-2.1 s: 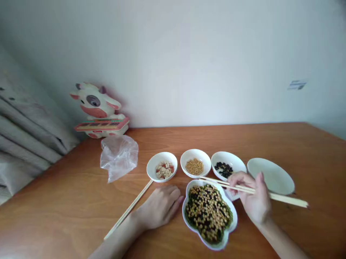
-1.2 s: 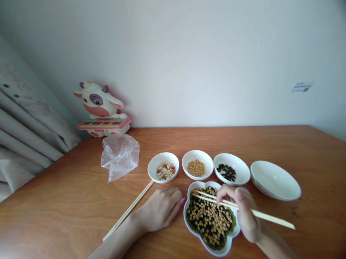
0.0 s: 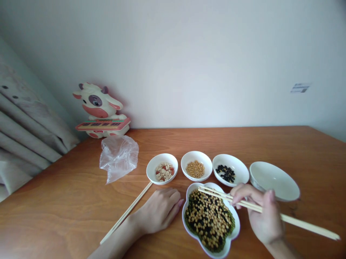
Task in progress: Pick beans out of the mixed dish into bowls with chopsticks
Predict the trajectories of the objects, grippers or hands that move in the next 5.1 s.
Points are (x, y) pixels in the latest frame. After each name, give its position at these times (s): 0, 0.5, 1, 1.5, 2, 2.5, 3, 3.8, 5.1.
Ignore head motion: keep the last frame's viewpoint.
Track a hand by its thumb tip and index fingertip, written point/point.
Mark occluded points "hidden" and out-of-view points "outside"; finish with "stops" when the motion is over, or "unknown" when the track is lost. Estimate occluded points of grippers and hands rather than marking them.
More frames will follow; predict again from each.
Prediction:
pair of wooden chopsticks: (265, 211) (263, 206) (248, 213) (246, 212) (239, 207) (241, 208) (240, 211) stops
right hand: (274, 192)/(236, 207) (267, 184)/(230, 193) (239, 194)/(222, 211) (235, 193)/(219, 209) (231, 189)/(217, 206) (234, 188)/(218, 206) (231, 191)/(216, 206) (234, 194)/(216, 207) (234, 195)/(217, 208)

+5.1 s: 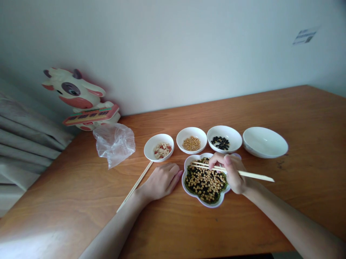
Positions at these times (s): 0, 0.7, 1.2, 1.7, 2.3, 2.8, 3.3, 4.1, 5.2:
pair of wooden chopsticks: (232, 172) (235, 172) (242, 159) (249, 174) (242, 172) (240, 171) (263, 170) (238, 173) (239, 174)
right hand: (225, 158)/(212, 172) (230, 157)/(213, 172) (251, 143)/(220, 153) (247, 164)/(224, 174) (235, 159)/(219, 172) (234, 159)/(218, 171) (276, 157)/(232, 161) (233, 161)/(216, 173) (232, 163)/(216, 173)

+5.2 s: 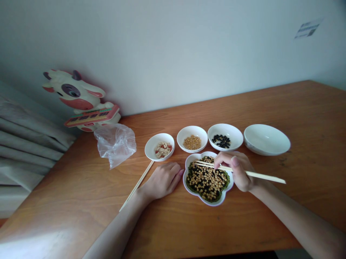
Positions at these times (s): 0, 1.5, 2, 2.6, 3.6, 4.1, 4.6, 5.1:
pair of wooden chopsticks: (240, 172) (238, 172) (238, 172) (241, 172) (255, 175) (250, 164) (239, 169) (236, 170)
right hand: (233, 161)/(218, 172) (234, 162)/(217, 172) (231, 162)/(216, 172) (233, 162)/(218, 172) (258, 162)/(226, 173) (264, 149)/(225, 157) (234, 156)/(219, 172) (229, 158)/(216, 172)

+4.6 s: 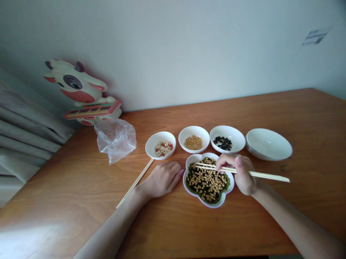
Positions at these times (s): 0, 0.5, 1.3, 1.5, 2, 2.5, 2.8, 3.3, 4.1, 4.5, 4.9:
pair of wooden chopsticks: (241, 172) (238, 173) (239, 170) (238, 169) (243, 170) (251, 160) (250, 169) (239, 169) (243, 163) (240, 165) (239, 166)
right hand: (237, 159)/(219, 174) (231, 161)/(216, 174) (237, 156)/(218, 173) (235, 154)/(218, 173) (242, 155)/(220, 174) (262, 144)/(227, 155) (255, 152)/(225, 172) (234, 154)/(218, 173) (246, 144)/(223, 167) (240, 147)/(220, 170) (234, 150)/(217, 172)

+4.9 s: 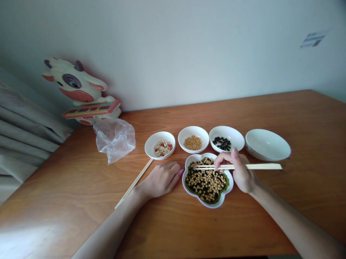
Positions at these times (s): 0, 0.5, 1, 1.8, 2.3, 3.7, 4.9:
pair of wooden chopsticks: (238, 167) (237, 168) (239, 167) (252, 163) (238, 169) (245, 168) (260, 155)
right hand: (234, 150)/(217, 173) (232, 151)/(217, 172) (236, 150)/(218, 172) (258, 144)/(228, 162) (232, 154)/(217, 172) (247, 151)/(223, 170) (270, 136)/(236, 148)

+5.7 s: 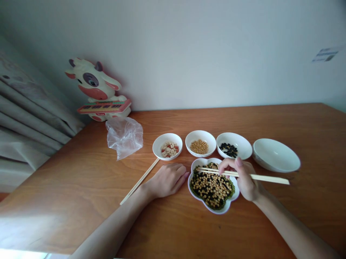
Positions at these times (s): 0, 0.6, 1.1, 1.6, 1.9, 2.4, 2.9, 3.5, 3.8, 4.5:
left hand: (188, 175)/(182, 180) (188, 176)/(182, 180) (186, 179)/(181, 183) (192, 181)/(182, 189) (195, 183)/(183, 191) (195, 183)/(183, 191) (194, 181)/(184, 190) (192, 178)/(184, 189) stops
right hand: (236, 160)/(222, 178) (241, 160)/(222, 178) (244, 160)/(224, 177) (238, 163)/(222, 178) (236, 163)/(220, 178) (235, 164)/(219, 178) (235, 164)/(220, 178) (237, 164)/(220, 178) stops

